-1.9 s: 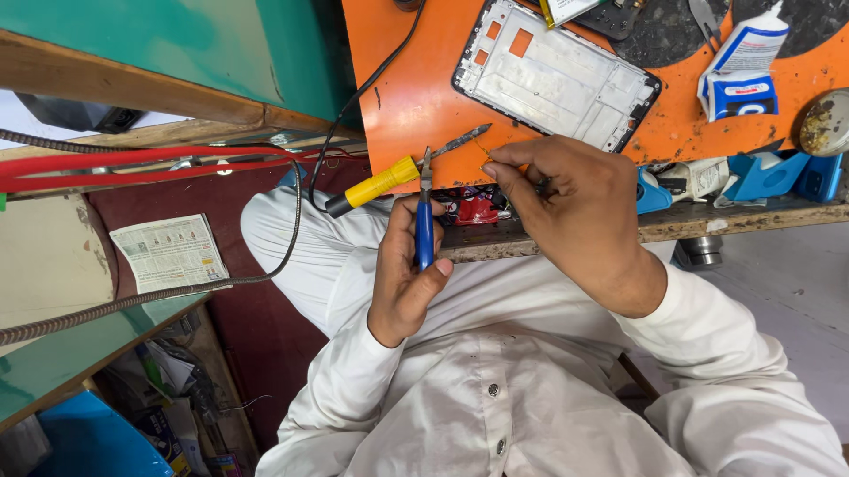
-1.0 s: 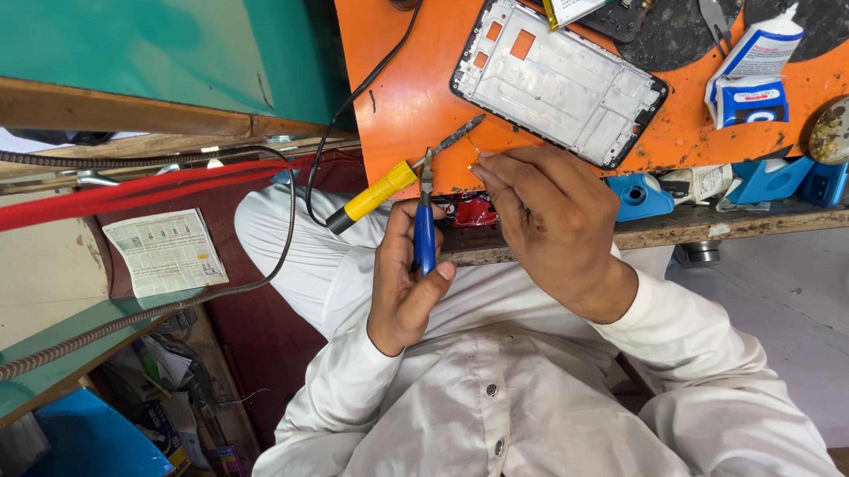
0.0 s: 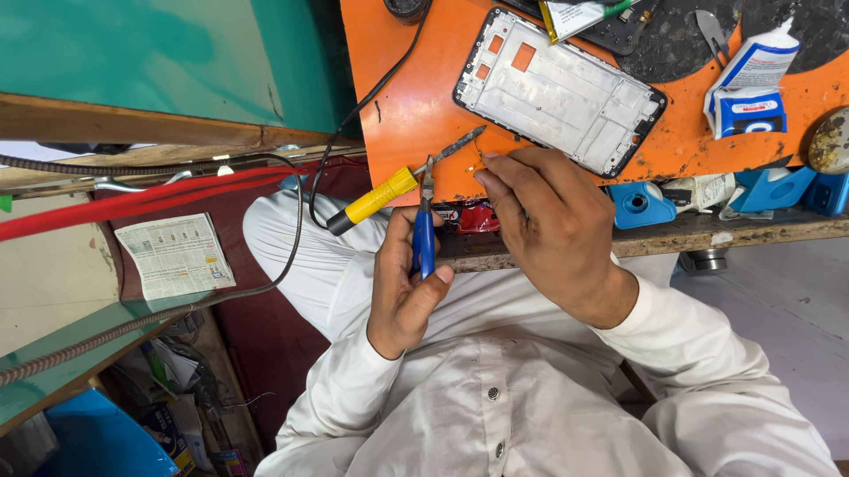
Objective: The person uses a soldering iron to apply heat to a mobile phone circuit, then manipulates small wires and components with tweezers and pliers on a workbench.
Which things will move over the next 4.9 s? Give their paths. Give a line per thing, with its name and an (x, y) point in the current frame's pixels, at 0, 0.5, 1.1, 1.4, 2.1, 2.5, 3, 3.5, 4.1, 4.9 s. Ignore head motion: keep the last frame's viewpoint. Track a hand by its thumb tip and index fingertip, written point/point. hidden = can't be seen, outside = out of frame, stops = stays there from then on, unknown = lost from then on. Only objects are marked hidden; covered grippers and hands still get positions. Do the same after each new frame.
blue-handled pliers: (424, 231) (423, 232) (435, 248) (472, 270) (413, 235) stops
left hand: (448, 277)/(436, 218) (448, 279)/(436, 220) (459, 289)/(444, 224) (486, 311)/(484, 265) (432, 285)/(428, 230) (432, 283)/(428, 224) (430, 282)/(424, 226) (430, 282)/(427, 231) (428, 279)/(428, 229) (430, 272)/(429, 224)
right hand: (485, 177)/(494, 160) (485, 179)/(490, 162) (497, 205)/(508, 189) (528, 294)/(547, 288) (541, 373)/(566, 350) (544, 393)/(591, 378) (537, 385)/(571, 370) (512, 380)/(547, 368) (540, 329)/(579, 315) (650, 191)/(672, 173)

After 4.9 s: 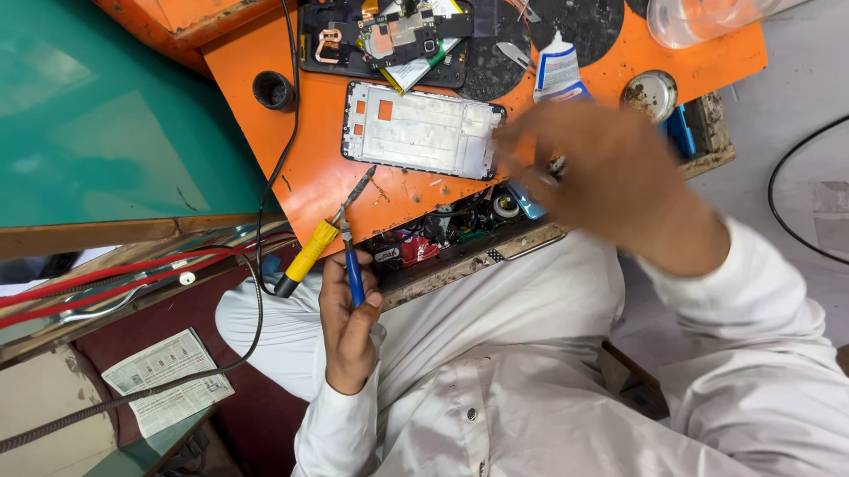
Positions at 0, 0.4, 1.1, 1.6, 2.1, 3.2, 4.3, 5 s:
metal tweezers: hidden hidden hidden hidden hidden (442, 399) (529, 187) (495, 114)
right hand: (499, 161)/(508, 142) (513, 13)/outside (511, 45)/(516, 28) (523, 19)/(527, 2) (516, 29)/(517, 10) (431, 351)/(421, 351) (464, 176)/(469, 158) (434, 134)/(444, 106)

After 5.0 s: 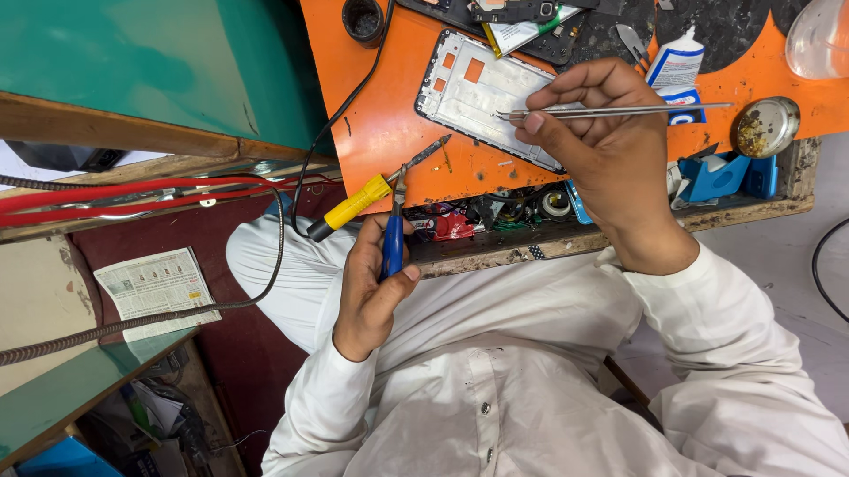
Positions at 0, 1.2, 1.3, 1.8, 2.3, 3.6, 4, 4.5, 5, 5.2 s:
metal tweezers: (610, 111) (605, 110) (604, 110) (607, 108) (607, 101) (632, 117) (636, 101) (535, 133) (507, 135) (494, 146)
right hand: (535, 115)/(557, 87) (531, 118)/(555, 93) (531, 117)/(552, 95) (532, 116)/(552, 98) (532, 113)/(552, 94) (548, 112)/(574, 100) (558, 98)/(585, 75) (535, 98)/(533, 67) (516, 108)/(488, 48) (516, 105)/(481, 56)

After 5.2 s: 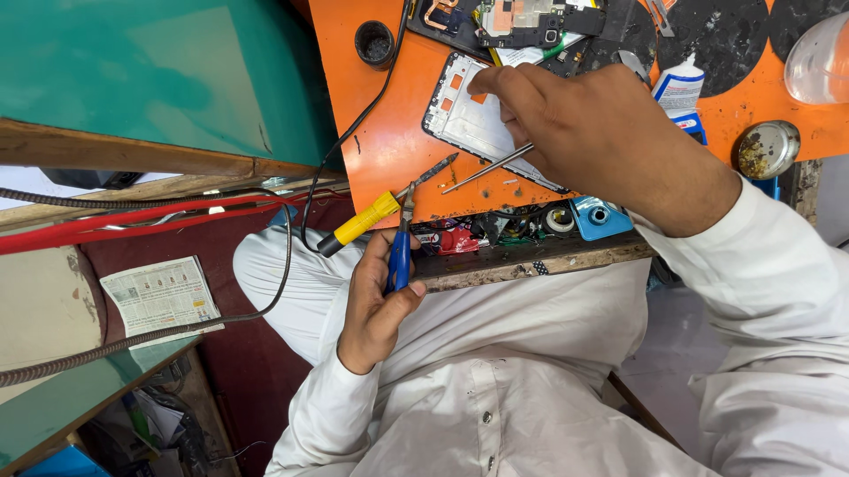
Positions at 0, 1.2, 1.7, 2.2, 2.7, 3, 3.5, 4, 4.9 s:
metal tweezers: (499, 163) (680, 108) (515, 120) (505, 136) (538, 98) (546, 96) (643, 83) (669, 115) (650, 136)
right hand: (520, 124)/(487, 78) (618, 84)/(582, 117) (533, 129)/(528, 117) (534, 140)/(524, 122) (548, 111)/(543, 101) (553, 113)/(542, 100) (607, 87)/(571, 117) (596, 125)/(616, 120) (577, 124)/(603, 122)

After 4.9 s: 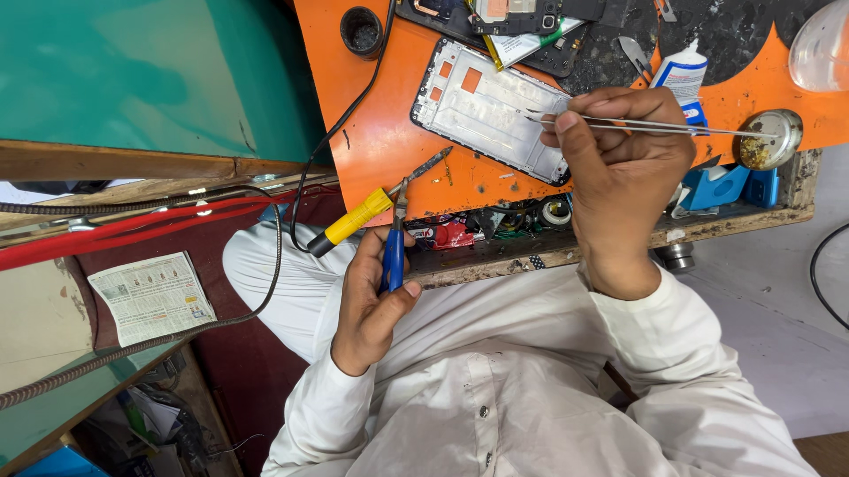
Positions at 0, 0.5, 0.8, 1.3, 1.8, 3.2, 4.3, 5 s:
metal tweezers: (646, 126) (636, 119) (635, 119) (635, 121) (637, 124) (649, 156) (491, 241) (490, 237)
right hand: (570, 114)/(598, 112) (561, 107)/(589, 102) (558, 106)/(586, 101) (557, 110)/(582, 105) (559, 112)/(582, 108) (595, 172)/(615, 156) (570, 254)/(555, 241) (534, 157)/(536, 146)

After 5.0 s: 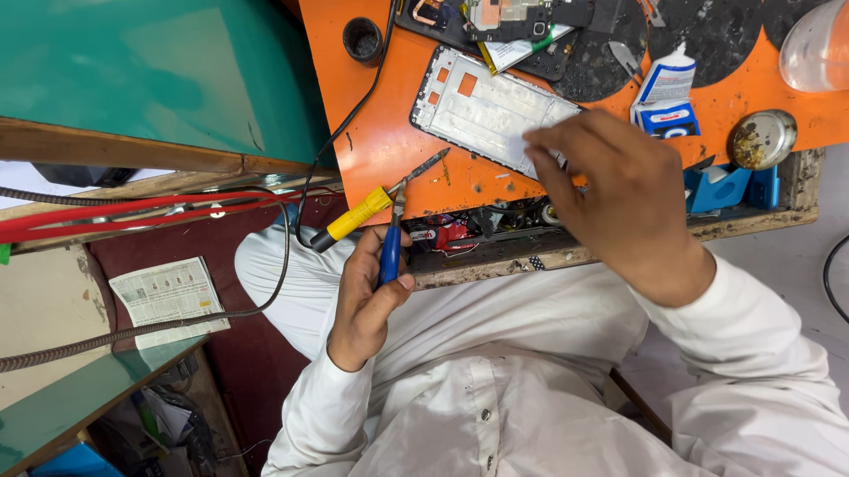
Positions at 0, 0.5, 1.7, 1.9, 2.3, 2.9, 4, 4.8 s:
blue-handled pliers: (391, 245) (389, 241) (388, 244) (390, 243) (389, 244) (389, 243) (425, 330) (438, 235)
yellow-handled soldering iron: (370, 205) (370, 205) (370, 205) (370, 205) (370, 205) (370, 205) (392, 180) (351, 260)
left hand: (406, 283)/(407, 243) (405, 279)/(406, 241) (404, 282)/(404, 240) (404, 282)/(404, 240) (404, 282)/(405, 240) (401, 283)/(405, 237) (438, 326)/(398, 292) (393, 287)/(371, 256)
right hand: (532, 152)/(533, 141) (512, 110)/(503, 102) (481, 151)/(486, 140) (487, 139)/(494, 131) (499, 128)/(491, 124) (399, 278)/(409, 254) (324, 239)/(317, 229) (307, 302)/(294, 288)

